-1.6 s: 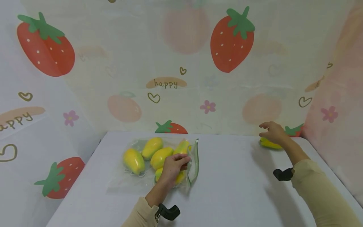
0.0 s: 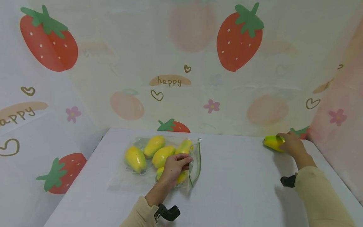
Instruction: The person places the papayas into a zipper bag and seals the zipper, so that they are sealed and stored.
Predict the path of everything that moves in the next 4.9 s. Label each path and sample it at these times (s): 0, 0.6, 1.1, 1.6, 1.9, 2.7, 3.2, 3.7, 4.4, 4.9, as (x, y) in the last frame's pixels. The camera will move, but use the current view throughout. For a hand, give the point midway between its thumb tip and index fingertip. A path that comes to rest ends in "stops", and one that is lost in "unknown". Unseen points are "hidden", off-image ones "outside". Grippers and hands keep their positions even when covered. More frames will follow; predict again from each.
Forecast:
yellow-green papaya: (275, 143) (275, 142) (276, 143) (274, 148) (269, 151) (260, 151) (253, 151) (244, 153) (231, 157) (221, 162)
right hand: (270, 140) (271, 140) (270, 141) (266, 145) (262, 147) (253, 147) (248, 148) (239, 150) (228, 153) (219, 158)

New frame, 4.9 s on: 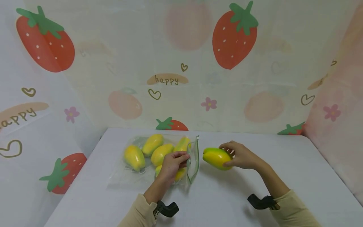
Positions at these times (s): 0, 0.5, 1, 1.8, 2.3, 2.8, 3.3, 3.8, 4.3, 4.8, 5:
yellow-green papaya: (218, 158) (208, 164) (201, 167) (191, 169) (190, 169) (182, 173) (176, 174) stops
right hand: (216, 155) (207, 160) (198, 161) (191, 161) (194, 162) (189, 166) (188, 167) (195, 155) (201, 142) (201, 139) (198, 140)

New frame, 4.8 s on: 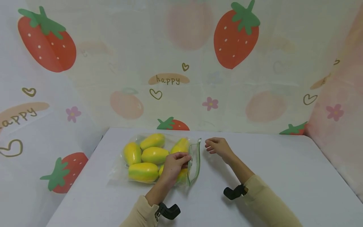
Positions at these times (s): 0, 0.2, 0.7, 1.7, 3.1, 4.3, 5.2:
left hand: (188, 152) (189, 152) (189, 153) (195, 169) (192, 138) (196, 130) (197, 131)

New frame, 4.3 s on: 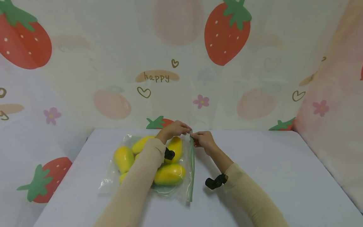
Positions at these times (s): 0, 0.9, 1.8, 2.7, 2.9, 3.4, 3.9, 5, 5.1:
right hand: (188, 135) (188, 134) (189, 148) (191, 184) (190, 190) (190, 193) stops

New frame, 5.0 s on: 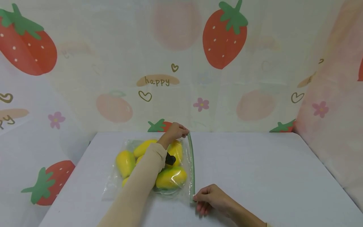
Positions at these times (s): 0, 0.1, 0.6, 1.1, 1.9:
right hand: (190, 195) (190, 195) (192, 195) (195, 193) (203, 177)

